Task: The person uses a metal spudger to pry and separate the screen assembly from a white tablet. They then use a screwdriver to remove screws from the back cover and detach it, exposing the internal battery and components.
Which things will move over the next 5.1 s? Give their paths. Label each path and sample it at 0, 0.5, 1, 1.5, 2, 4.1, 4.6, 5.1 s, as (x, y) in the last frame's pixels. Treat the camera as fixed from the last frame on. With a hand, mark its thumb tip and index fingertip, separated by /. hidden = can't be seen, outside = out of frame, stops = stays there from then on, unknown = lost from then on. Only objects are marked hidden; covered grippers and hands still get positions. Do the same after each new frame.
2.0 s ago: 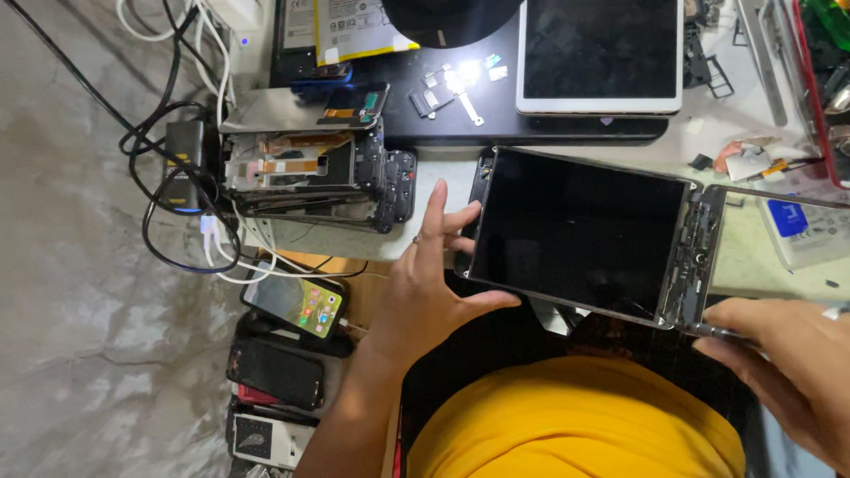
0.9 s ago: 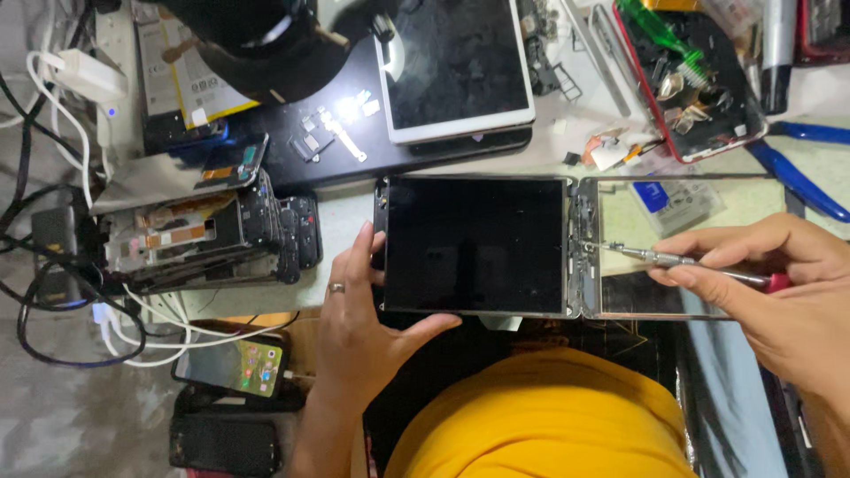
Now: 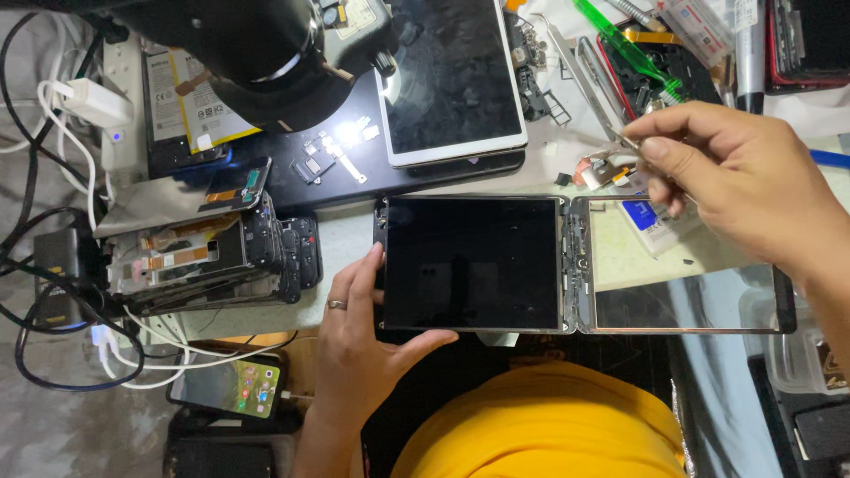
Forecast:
precision screwdriver with red cap: (651, 162) (647, 186) (645, 146) hidden hidden hidden hidden (709, 316)
tablet LCD panel, black front and white back: (471, 264) (471, 264) (471, 264) (474, 266) (478, 260) (684, 292) (678, 282) (656, 286)
opened tablet body with battery: (473, 266) (473, 266) (473, 266) (473, 266) (383, 241) (473, 279) (477, 279) (481, 283)
left hand: (451, 332)/(376, 249) (452, 335)/(376, 250) (452, 336)/(377, 252) (451, 337)/(387, 260) (456, 345)/(391, 268) (429, 341)/(426, 289) (438, 345)/(431, 298) (443, 350)/(434, 301)
right hand: (649, 147)/(624, 132) (639, 141)/(616, 136) (649, 112)/(636, 123) (664, 50)/(672, 30) (589, 261)/(591, 232) (756, 315)/(780, 288) (738, 319)/(758, 287) (751, 317)/(731, 289)

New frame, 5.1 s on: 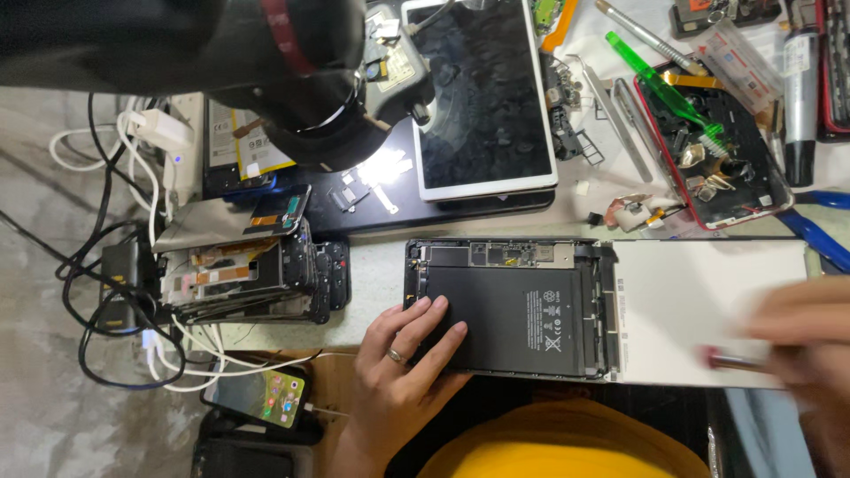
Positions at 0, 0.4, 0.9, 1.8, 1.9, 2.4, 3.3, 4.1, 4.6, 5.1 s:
precision screwdriver with red cap: (744, 361) (582, 332) (612, 276) (674, 234) (659, 235) (534, 253) (477, 274) (654, 253) (664, 263) (662, 260)
opened tablet body with battery: (507, 309) (507, 309) (512, 320) (532, 324) (531, 327) (544, 335) (541, 340) (541, 333) stops
left hand: (466, 372)/(460, 324) (481, 376)/(452, 327) (501, 393)/(480, 317) (513, 392)/(498, 324) (515, 397)/(499, 330) (527, 405)/(510, 335) (525, 400)/(503, 332) (526, 409)/(515, 333) (520, 392)/(519, 319) (521, 391)/(522, 317)
right hand: (790, 366)/(769, 335) (537, 322)/(520, 308) (633, 302)/(620, 271) (645, 248)/(664, 197) (638, 243)/(668, 188) (527, 274)/(533, 225) (471, 299)/(464, 254) (637, 263)/(647, 213) (643, 287)/(659, 229) (648, 290)/(660, 237)

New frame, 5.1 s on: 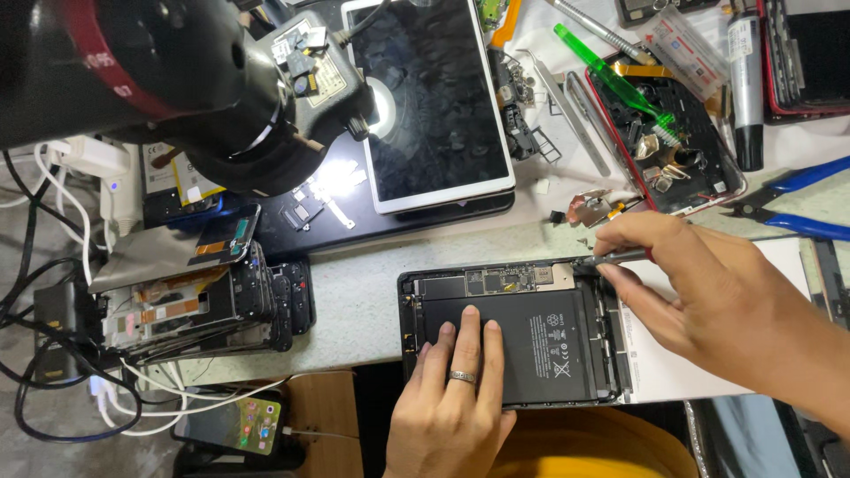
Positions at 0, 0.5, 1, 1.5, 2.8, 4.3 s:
precision screwdriver with red cap: (622, 256) (598, 255) (579, 248) (568, 247) (609, 297) hidden
opened tablet body with battery: (509, 335) (505, 334) (500, 327) (494, 325) (487, 327) (487, 328)
left hand: (495, 398)/(489, 324) (500, 407)/(488, 326) (493, 407)/(479, 320) (551, 408)/(475, 312) (526, 322)/(510, 305) (511, 318)/(502, 309)
right hand: (611, 287)/(616, 233) (596, 283)/(607, 235) (582, 271)/(587, 228) (567, 266)/(569, 231) (597, 314)/(618, 270) (547, 299)/(540, 283)

